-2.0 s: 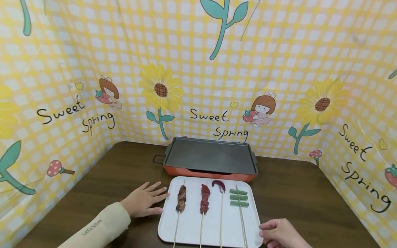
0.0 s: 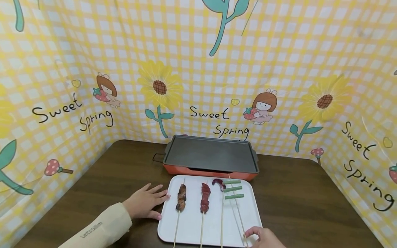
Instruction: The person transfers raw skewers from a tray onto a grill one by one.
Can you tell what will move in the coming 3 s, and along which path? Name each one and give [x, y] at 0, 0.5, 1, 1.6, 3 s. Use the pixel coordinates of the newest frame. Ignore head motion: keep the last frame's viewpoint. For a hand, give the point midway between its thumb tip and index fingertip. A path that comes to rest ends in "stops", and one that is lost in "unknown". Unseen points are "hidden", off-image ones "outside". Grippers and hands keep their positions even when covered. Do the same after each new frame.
green vegetable skewer: hidden [237, 189] [241, 167] [241, 151] [241, 158]

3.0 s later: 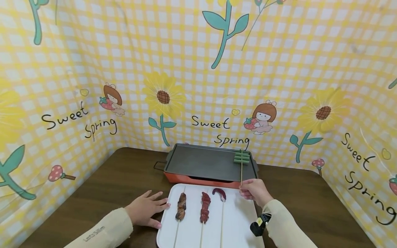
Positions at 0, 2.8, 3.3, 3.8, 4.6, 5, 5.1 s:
purple octopus tentacle skewer: [223, 213] hidden hidden [222, 209] [221, 195] [225, 178] [224, 175]

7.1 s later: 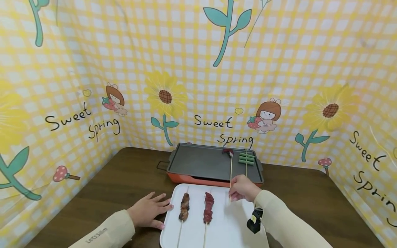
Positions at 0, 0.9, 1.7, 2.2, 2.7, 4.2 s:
red meat skewer: [208, 217] [208, 217] [208, 217] [207, 216] [206, 216] [206, 208]
right hand: [222, 187] [220, 195] [204, 245] outside outside [206, 243]

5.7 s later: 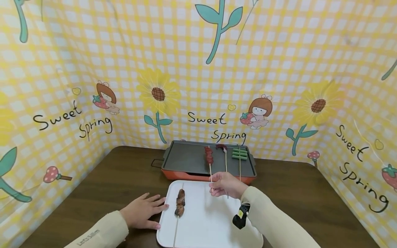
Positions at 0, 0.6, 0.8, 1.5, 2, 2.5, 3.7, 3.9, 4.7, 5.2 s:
red meat skewer: [210, 162] [207, 155] [207, 154] [207, 160] stops
brown meat skewer: [179, 213] [179, 213] [179, 213] [179, 213] [179, 213] [179, 213] [179, 213] [178, 213] [186, 210] [188, 208]
right hand: [202, 182] [198, 172] [196, 171] [196, 176] [195, 182] [192, 204] outside outside [186, 247] [190, 237]

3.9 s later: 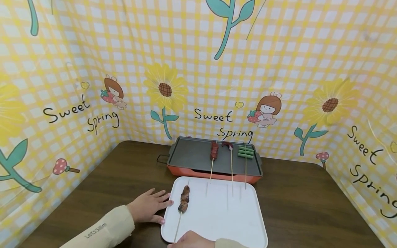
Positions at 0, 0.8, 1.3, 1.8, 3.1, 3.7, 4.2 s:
brown meat skewer: [182, 209] [190, 207] [193, 205] [195, 199] [191, 164] [194, 152] [199, 151]
right hand: outside [190, 243] [194, 233] [197, 229] [189, 190] [188, 173] [192, 169]

